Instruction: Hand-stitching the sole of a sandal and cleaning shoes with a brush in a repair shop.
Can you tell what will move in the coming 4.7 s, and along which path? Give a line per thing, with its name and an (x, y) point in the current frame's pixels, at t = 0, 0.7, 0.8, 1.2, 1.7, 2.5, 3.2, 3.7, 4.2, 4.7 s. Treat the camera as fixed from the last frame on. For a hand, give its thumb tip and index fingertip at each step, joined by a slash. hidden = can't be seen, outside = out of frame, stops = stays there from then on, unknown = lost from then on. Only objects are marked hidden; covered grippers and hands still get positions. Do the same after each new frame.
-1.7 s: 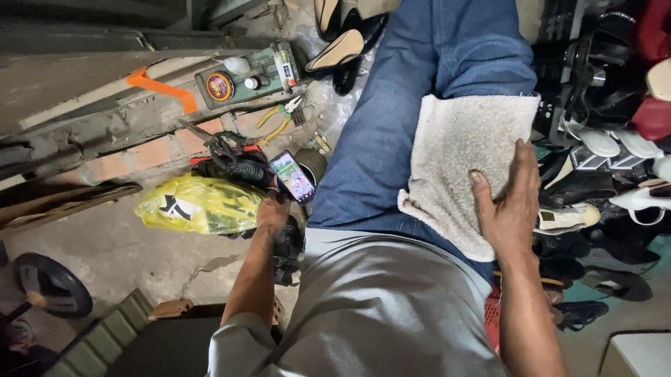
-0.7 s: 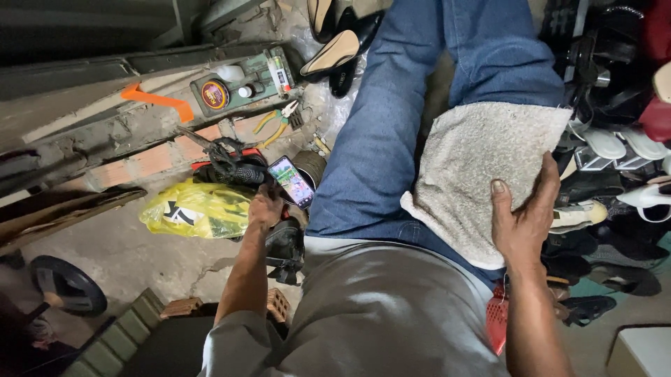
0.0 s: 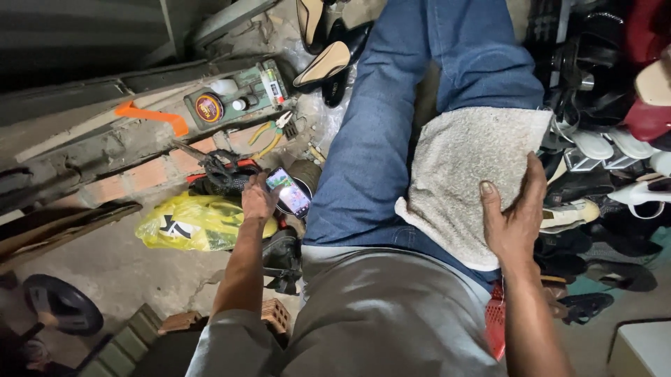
yellow wooden shoe brush: (554, 279) (554, 279) (554, 279) (554, 279) (554, 279) (618, 274) outside (309, 2) (361, 4) outside
glossy black high-heeled shoe with black insole: (335, 85) hidden hidden hidden hidden hidden hidden (318, 42) outside (509, 232)
left hand: (282, 186)/(264, 176) (279, 175)/(274, 168) (289, 165)/(281, 154) (373, 171)/(352, 135) (382, 151)/(346, 103) (362, 147)/(374, 103) (356, 28)/(351, 33) (312, 31)/(304, 30) (374, 46)/(365, 52) (457, 315)/(474, 302)
right hand: (485, 185)/(531, 157) (519, 224)/(523, 211) (500, 241)/(496, 234) (443, 281)/(449, 272) (494, 295)/(491, 290) (565, 268)/(555, 263) (461, 147)/(497, 107) (466, 158)/(495, 127) (482, 165)/(519, 125) (454, 275)/(514, 241)

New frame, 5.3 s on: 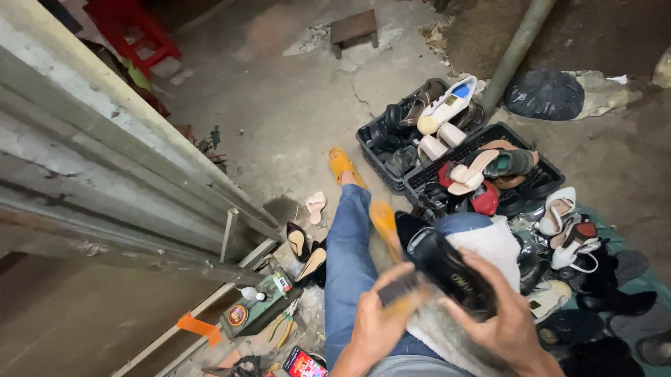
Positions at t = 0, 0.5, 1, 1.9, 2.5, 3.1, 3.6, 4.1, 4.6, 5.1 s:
yellow wooden shoe brush: (402, 293) (429, 261) (480, 267) (447, 250) (454, 240) (446, 239) (426, 225) (451, 246) (440, 232) (452, 236)
glossy black high-heeled shoe with black insole: (449, 268) (471, 252) (462, 238) (482, 256) (476, 254) (479, 252) (476, 244) (470, 258) (484, 250) (484, 245)
left hand: (420, 308)/(409, 273) (426, 285)/(413, 261) (461, 280)/(465, 258) (442, 274)/(444, 258) (444, 258)/(445, 251) (434, 251)/(430, 236) (424, 239)/(419, 221) (441, 255)/(435, 240) (441, 250)/(438, 236) (458, 268)/(455, 259)
right hand: (448, 308)/(468, 259) (486, 284)/(489, 256) (495, 270)/(489, 253) (512, 257)/(491, 245) (506, 263)/(494, 245) (507, 260)/(494, 240) (511, 250)/(491, 235) (462, 281)/(476, 245) (534, 252)/(495, 243) (536, 255)/(494, 243)

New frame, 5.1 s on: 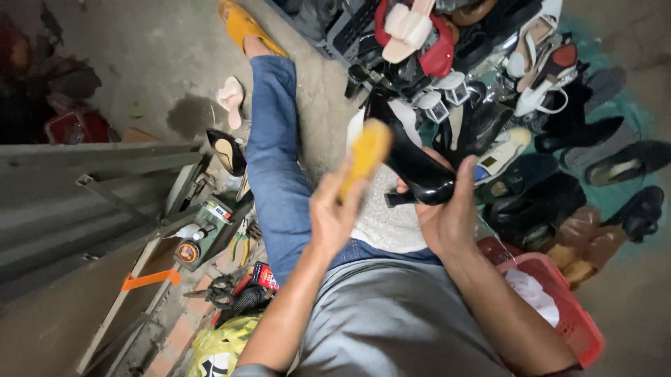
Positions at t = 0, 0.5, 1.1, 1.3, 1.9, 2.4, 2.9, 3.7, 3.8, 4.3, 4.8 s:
yellow wooden shoe brush: (365, 157) (389, 164) (370, 161) (410, 191) (415, 210) (401, 205) (368, 166) (352, 177) (354, 180) (359, 210) (393, 211)
glossy black high-heeled shoe with black insole: (411, 155) (429, 169) (430, 171) (397, 141) (413, 145) (414, 136) (412, 177) (431, 162) (438, 164) (437, 159) (413, 168)
left hand: (376, 199)/(372, 187) (381, 196)/(378, 174) (368, 190)/(360, 165) (390, 213)/(386, 185) (402, 234)/(397, 202) (392, 225)/(382, 194) (361, 189)/(353, 164) (354, 201)/(347, 167) (355, 204)/(347, 171) (362, 233)/(354, 194) (386, 237)/(384, 205)
right hand: (476, 160)/(425, 146) (494, 151)/(436, 148) (490, 152)/(436, 155) (462, 154)/(424, 146) (472, 162)/(433, 150) (461, 163)/(432, 155) (460, 168)/(429, 155) (414, 202)/(415, 170) (406, 195)/(408, 162) (419, 152)/(403, 165) (483, 189)/(424, 186)

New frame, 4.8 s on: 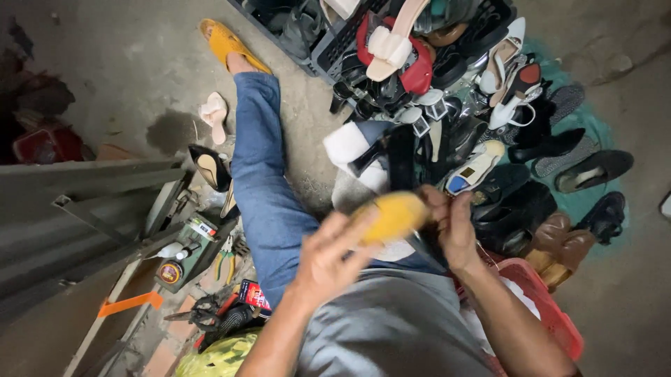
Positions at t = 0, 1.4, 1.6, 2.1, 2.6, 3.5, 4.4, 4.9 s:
yellow wooden shoe brush: (386, 220) (441, 123) (342, 129) (344, 162) (382, 192) (346, 184) (368, 186) (364, 164)
glossy black high-heeled shoe with black insole: (404, 176) (487, 223) (444, 206) (392, 199) (408, 206) (399, 195) (405, 192) (408, 191)
left hand: (380, 245)/(377, 214) (403, 156)/(418, 98) (355, 160)/(333, 122) (351, 198)/(348, 184) (372, 214)/(371, 196) (349, 201)/(339, 176) (368, 213)/(365, 191) (366, 195)/(364, 176)
right hand: (472, 195)/(414, 193) (613, 272)/(492, 255) (527, 226)/(461, 202) (450, 188)/(395, 178) (455, 185)/(409, 174) (398, 210)/(399, 185) (449, 177)/(402, 167) (456, 177)/(409, 171)

